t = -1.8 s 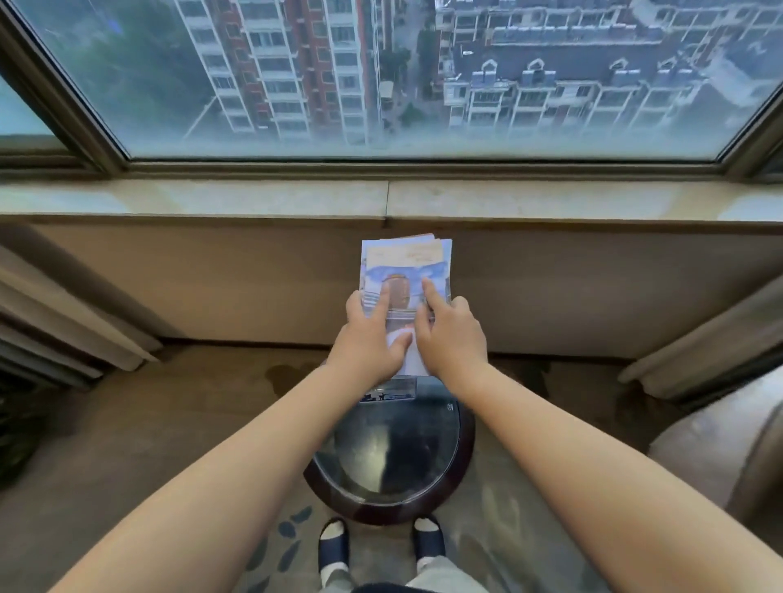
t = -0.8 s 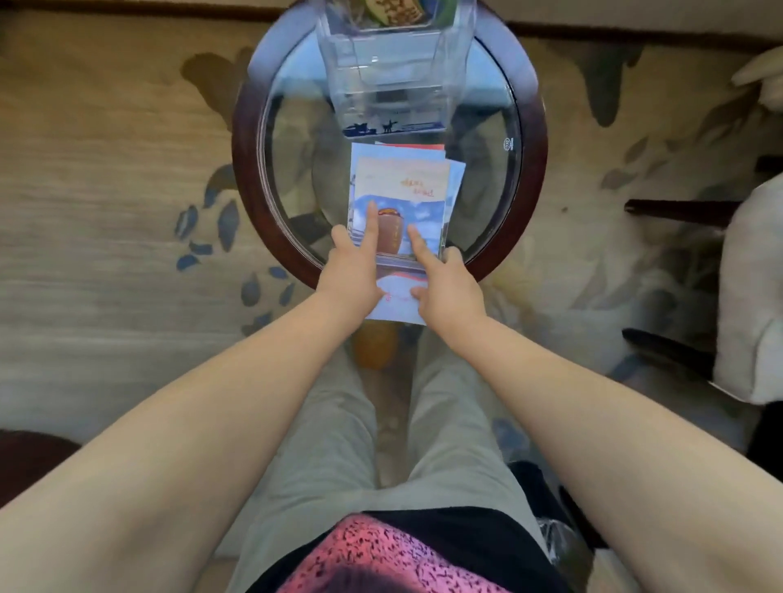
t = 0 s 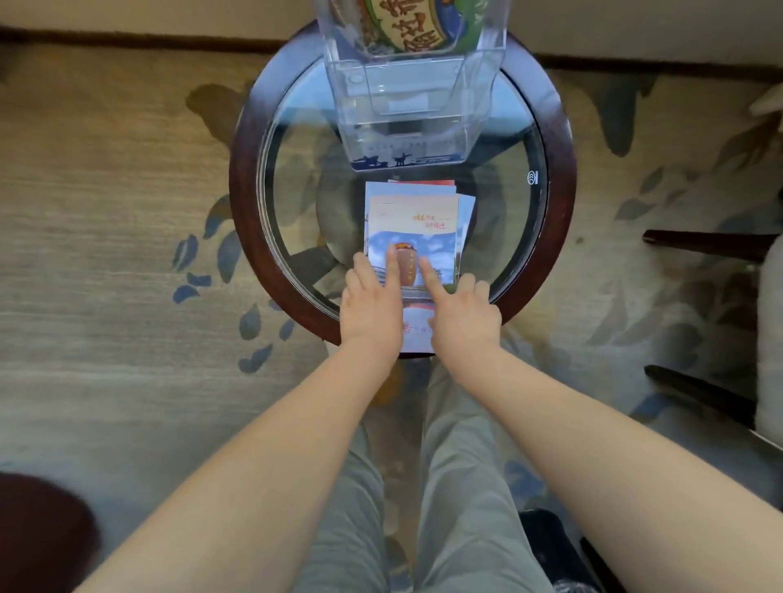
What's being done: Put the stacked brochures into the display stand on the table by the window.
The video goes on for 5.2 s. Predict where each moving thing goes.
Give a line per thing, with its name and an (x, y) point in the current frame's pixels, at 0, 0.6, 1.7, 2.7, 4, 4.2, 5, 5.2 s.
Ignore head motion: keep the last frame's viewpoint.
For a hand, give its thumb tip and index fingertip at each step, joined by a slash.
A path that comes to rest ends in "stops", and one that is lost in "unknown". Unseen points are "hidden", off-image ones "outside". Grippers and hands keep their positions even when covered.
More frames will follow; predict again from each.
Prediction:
stack of brochures with photo cover: (412, 263) (416, 266) (425, 248) (428, 271) (451, 268) (444, 261) hidden hidden
left hand: (397, 314)/(385, 243) (406, 275)/(376, 240) (423, 258)/(391, 229) (406, 271)/(391, 253) (417, 272)/(423, 234) (400, 277)/(423, 248) (384, 4)/outside (390, 34)/outside
right hand: (437, 317)/(431, 251) (432, 289)/(480, 237) (423, 263)/(455, 248) (444, 270)/(451, 268) (461, 274)/(471, 247) (480, 270)/(455, 237) outside (484, 20)/outside

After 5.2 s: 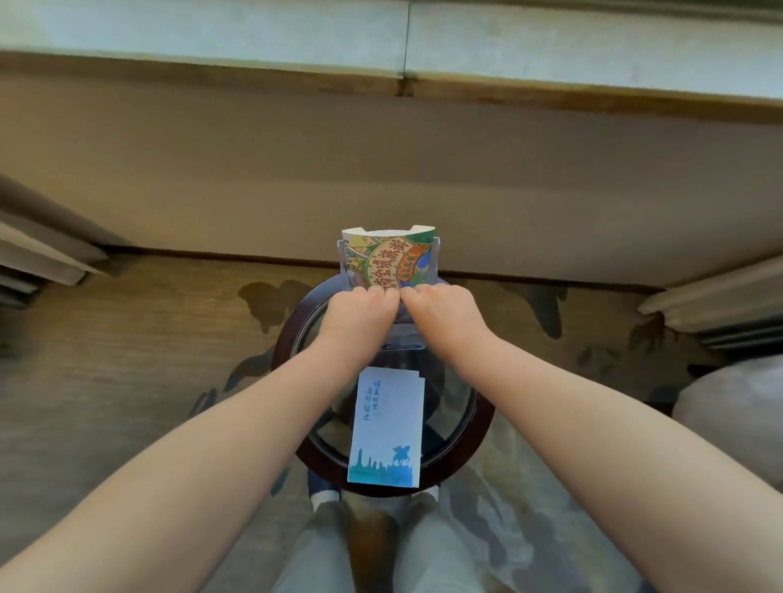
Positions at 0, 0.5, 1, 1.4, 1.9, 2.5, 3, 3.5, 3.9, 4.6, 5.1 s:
light blue skyline brochures: (387, 427) (387, 427) (387, 427) (387, 427) (390, 423) (388, 444) (374, 399) (385, 209) (400, 260) (410, 285) (398, 292)
left hand: (374, 311)/(382, 292) (375, 315)/(379, 298) (380, 330)/(379, 273) (364, 381)/(355, 320) (371, 426)/(387, 367) (370, 442)/(372, 392) (343, 387)/(356, 370) (325, 184)/(358, 140) (351, 255)/(385, 223) (369, 299)/(392, 268) (366, 310)/(379, 278)
right hand: (412, 308)/(408, 293) (401, 315)/(398, 304) (404, 324)/(404, 275) (416, 351)/(427, 299) (405, 429)/(408, 369) (405, 435)/(397, 392) (403, 397)/(378, 367) (435, 192)/(400, 150) (433, 257)/(403, 230) (443, 293)/(409, 269) (424, 300)/(397, 277)

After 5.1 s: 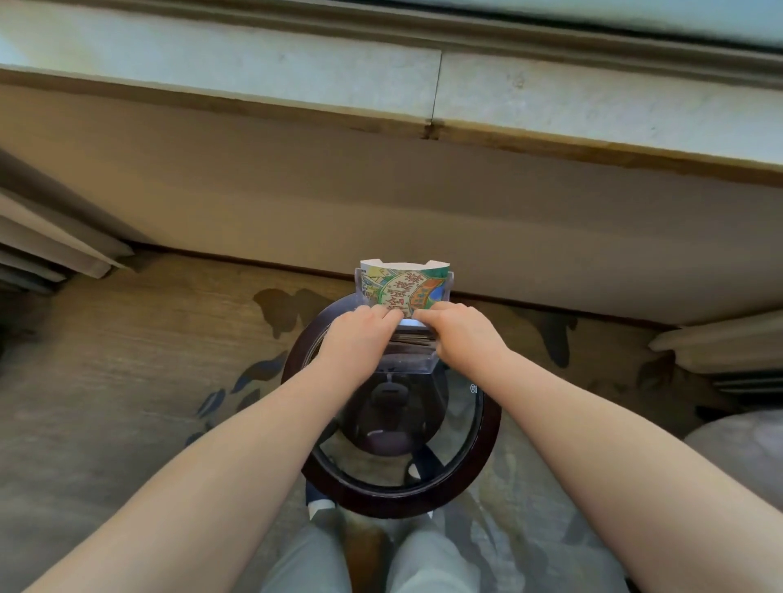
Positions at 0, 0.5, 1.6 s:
light blue skyline brochures: (410, 326) (406, 332) (409, 308)
left hand: (378, 341)/(393, 310) (385, 353)/(400, 309) (397, 352)/(396, 300)
right hand: (434, 335)/(411, 311) (418, 353)/(415, 315) (405, 351)/(415, 307)

